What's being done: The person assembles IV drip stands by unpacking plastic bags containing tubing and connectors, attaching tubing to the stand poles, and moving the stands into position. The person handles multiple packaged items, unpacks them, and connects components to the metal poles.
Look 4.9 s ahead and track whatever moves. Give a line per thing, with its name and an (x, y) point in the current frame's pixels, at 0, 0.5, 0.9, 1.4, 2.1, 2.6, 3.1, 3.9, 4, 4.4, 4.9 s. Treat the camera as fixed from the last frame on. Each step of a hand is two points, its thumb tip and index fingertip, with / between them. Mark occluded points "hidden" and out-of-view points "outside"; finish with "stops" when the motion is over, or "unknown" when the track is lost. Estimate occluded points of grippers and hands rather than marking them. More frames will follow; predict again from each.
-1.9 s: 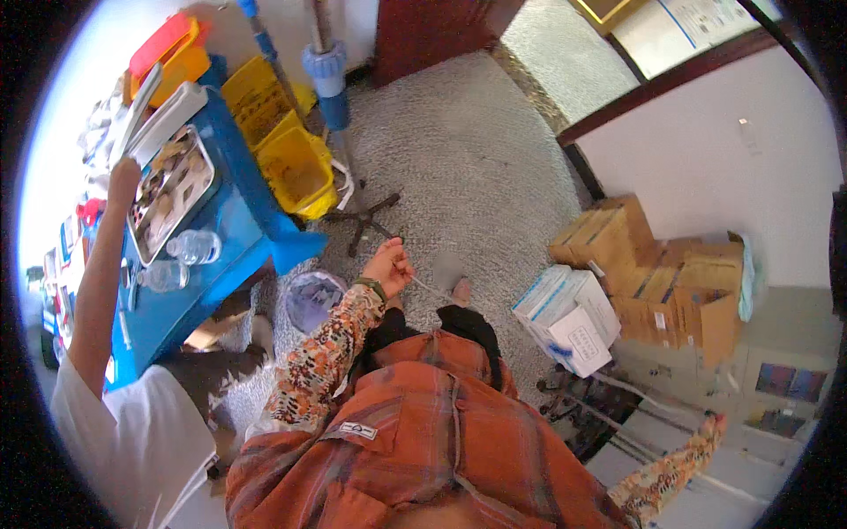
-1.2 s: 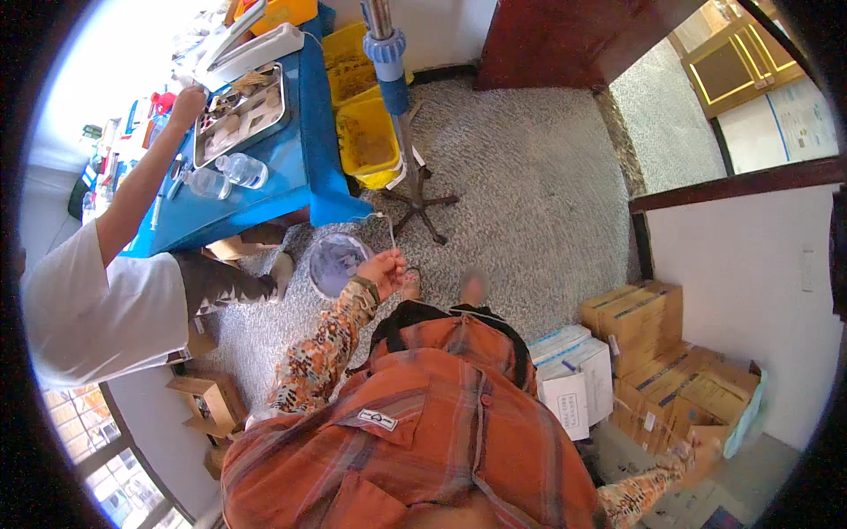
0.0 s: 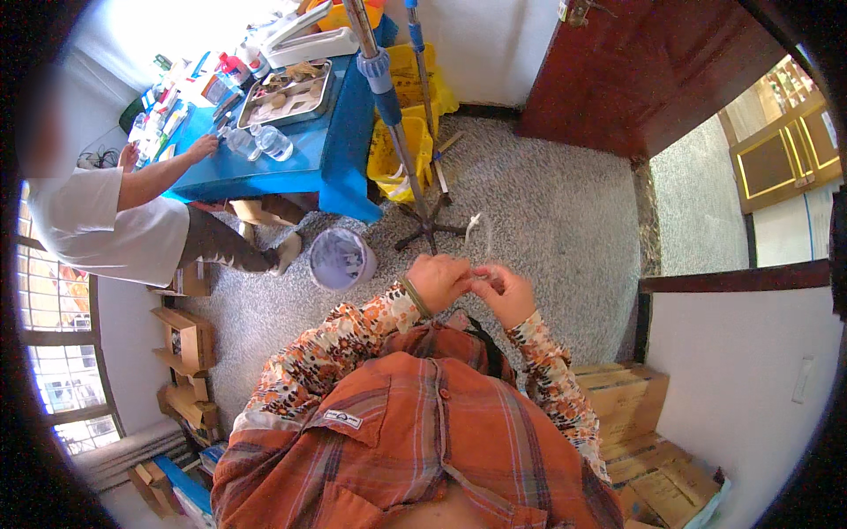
clear IV tubing with blue roller clamp: (479, 238) (448, 279) (511, 245) (526, 219) (431, 121) hidden hidden hidden hidden (476, 87) (478, 74)
clear plastic IV bottle with blue label: (273, 142) (273, 142) (273, 142) (267, 148) (349, 141) (345, 124) (356, 127) (399, 139) (389, 128) (301, 41) hidden
left hand: (468, 285)/(463, 277) (444, 314)/(442, 310) (322, 197)/(294, 177) (256, 143)/(262, 145) (323, 123)/(352, 121) (330, 112)/(359, 108) (339, 119)/(364, 111) (396, 189)/(396, 159) (422, 190)/(420, 134) (368, 90)/outside unknown
right hand: (478, 282)/(477, 272) (455, 305)/(457, 319) (515, 264)/(505, 273) (524, 217)/(514, 214) (385, 162)/(397, 143) (422, 155)/(433, 133) (428, 160)/(439, 145) (455, 136)/(478, 137) (442, 138)/(464, 138) (504, 101)/(494, 88) (489, 82)/(482, 77)

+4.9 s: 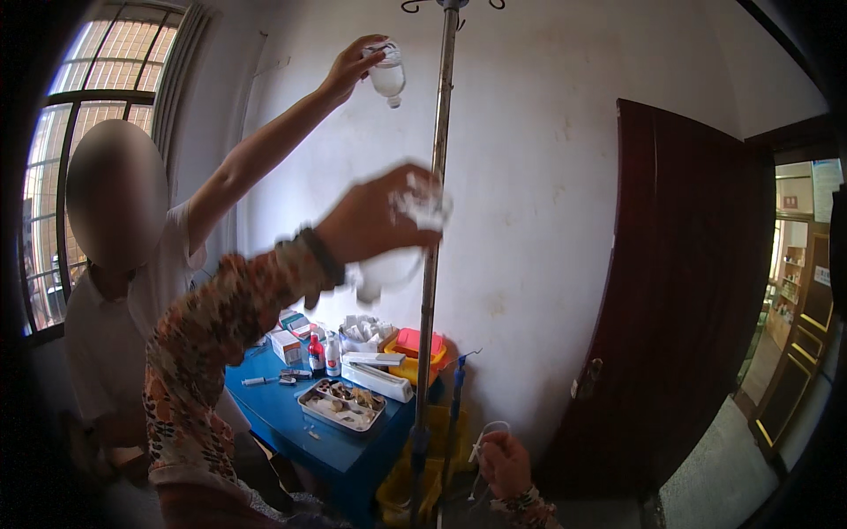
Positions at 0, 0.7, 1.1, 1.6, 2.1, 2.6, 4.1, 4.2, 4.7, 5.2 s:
clear IV tubing with blue roller clamp: (487, 439) (502, 390) (501, 375) (505, 378) (554, 425) (534, 436) (480, 290) (484, 298) (491, 322) (501, 332)
clear plastic IV bottle with blue label: (401, 238) (435, 8) outside (439, 40) hidden hidden hidden hidden hidden hidden
left hand: (440, 242)/(440, 189) (440, 12)/outside (442, 6)/outside (468, 20)/outside (524, 273)/(550, 243) (487, 373)/(495, 363) (465, 32)/(503, 49) (464, 30)/(504, 46) (464, 36)/(503, 54) (458, 40)/(479, 58)
right hand: (492, 445)/(489, 441) (495, 396)/(494, 394) (490, 384)/(488, 382) (516, 376)/(501, 379) (563, 364)/(542, 373) (554, 391)/(534, 407) (469, 87)/(464, 103) (475, 82)/(466, 105) (482, 73)/(480, 94) (469, 87)/(468, 98)

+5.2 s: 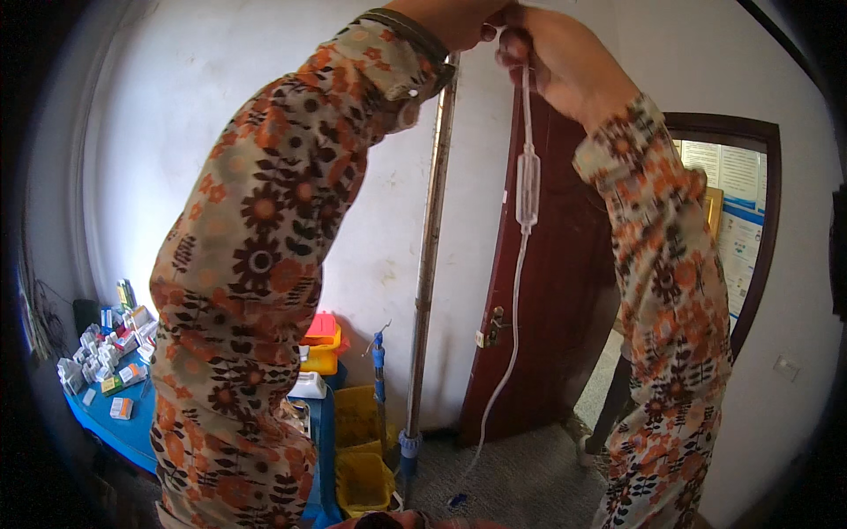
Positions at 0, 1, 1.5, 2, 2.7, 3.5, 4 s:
clear IV tubing with blue roller clamp: (516, 311) (479, 323) (462, 373) (463, 352) (496, 370) (481, 451) (497, 488)
left hand: outside/(529, 4) (462, 204)/(469, 205) (498, 202)/(501, 200) (463, 196)/(471, 180) (514, 200)/(529, 194) (474, 211)/(484, 217) (415, 497)/(422, 498)
right hand: (502, 25)/(489, 36) (486, 141)/(461, 149) (506, 154)/(485, 166) (496, 138)/(451, 151) (551, 160)/(507, 174) (472, 460)/(473, 466) (509, 480)/(493, 499)

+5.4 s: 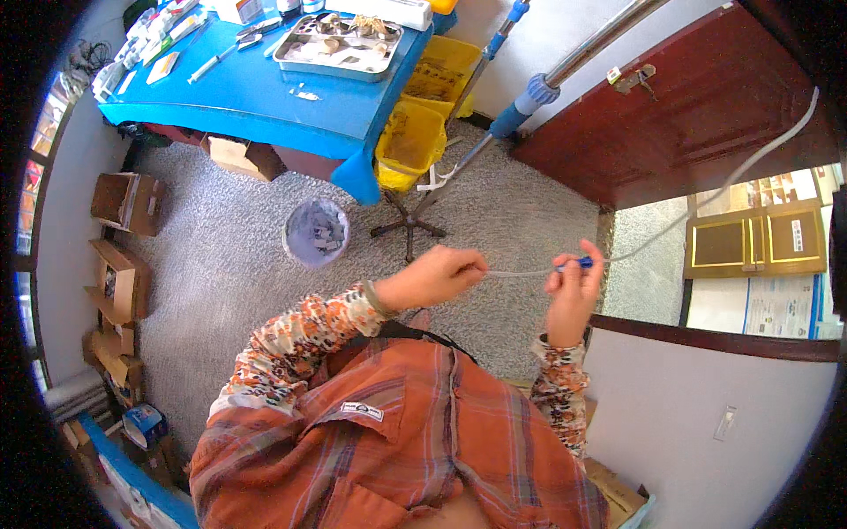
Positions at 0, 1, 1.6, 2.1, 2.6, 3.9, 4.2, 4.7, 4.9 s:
clear IV tubing with blue roller clamp: (580, 264) (543, 274) (521, 268) (558, 257) (555, 249) (484, 254) (482, 256) (461, 279) (450, 284)
left hand: (478, 277)/(479, 271) (204, 274)/(203, 275) (194, 299)/(196, 299) (178, 306)/(177, 307) (176, 326)/(175, 327) (146, 331)/(146, 333) (154, 330)/(153, 329) (157, 326)/(158, 326) (158, 326)/(159, 326)
right hand: (577, 262)/(584, 245) (667, 274)/(668, 260) (623, 253)/(634, 244) (612, 254)/(627, 244) (577, 246)/(588, 230) (524, 245)/(533, 228) (506, 255)/(518, 236) (474, 278)/(487, 259) (457, 285)/(471, 267)

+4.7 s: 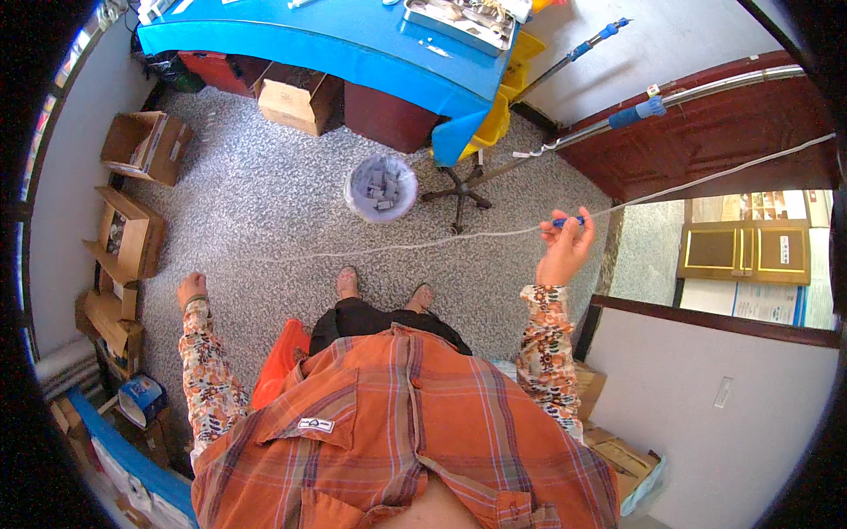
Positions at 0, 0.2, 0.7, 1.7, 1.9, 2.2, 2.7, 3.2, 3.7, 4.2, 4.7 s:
clear IV tubing with blue roller clamp: (559, 224) (548, 228) (531, 236) (514, 243) (526, 247) (532, 249) (533, 259) (534, 195) (568, 142) (581, 248) (569, 181)
left hand: (200, 276)/(200, 277) (202, 276)/(201, 276) (206, 273)/(205, 272) (203, 258)/(201, 258) (200, 254)/(198, 252) (201, 244)/(199, 245) (204, 236)/(201, 235) (276, 212)/(280, 206) (405, 227)/(399, 219) (388, 218)/(382, 225) (372, 239)/(370, 239)
right hand: (576, 220)/(579, 210) (562, 225)/(566, 215) (542, 235)/(547, 223) (535, 239)/(539, 231) (552, 244)/(553, 237) (561, 246)/(560, 238) (564, 255)/(562, 246) (532, 252)/(549, 249) (411, 216)/(409, 228) (432, 209)/(437, 205) (436, 196)/(441, 194)

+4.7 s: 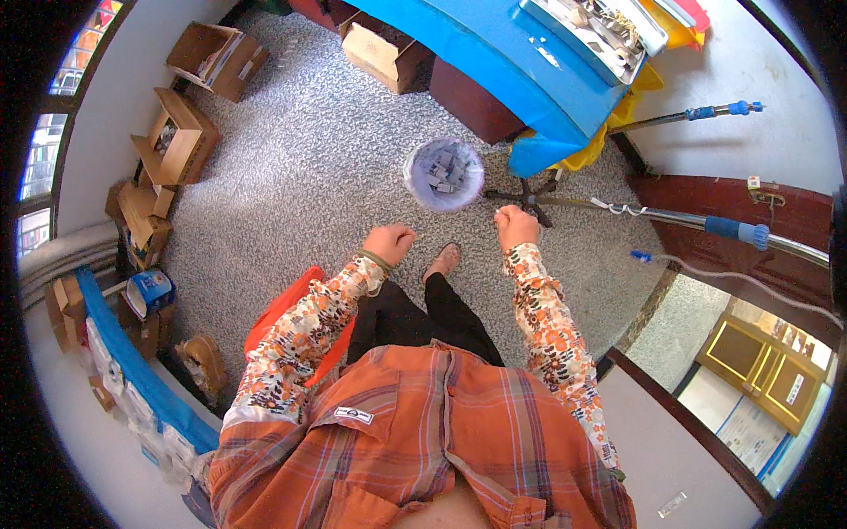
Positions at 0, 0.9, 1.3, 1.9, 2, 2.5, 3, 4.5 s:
clear IV tubing with blue roller clamp: (641, 257) (653, 222) (654, 213) (655, 205) (659, 200) (652, 186) (554, 233) (588, 382)
left hand: (412, 238)/(411, 236) (477, 198)/(476, 196) (481, 194)/(480, 194) (475, 195)/(472, 192) (475, 197)/(471, 193) (345, 198)/(342, 192) (231, 232)/(227, 232) (503, 260)/(502, 257)
right hand: (497, 214)/(503, 213) (494, 211)/(501, 208) (494, 210)/(501, 205) (488, 201)/(493, 202) (484, 201)/(491, 204) (564, 219)/(581, 218) (600, 177)/(589, 164) (580, 372)/(580, 367)

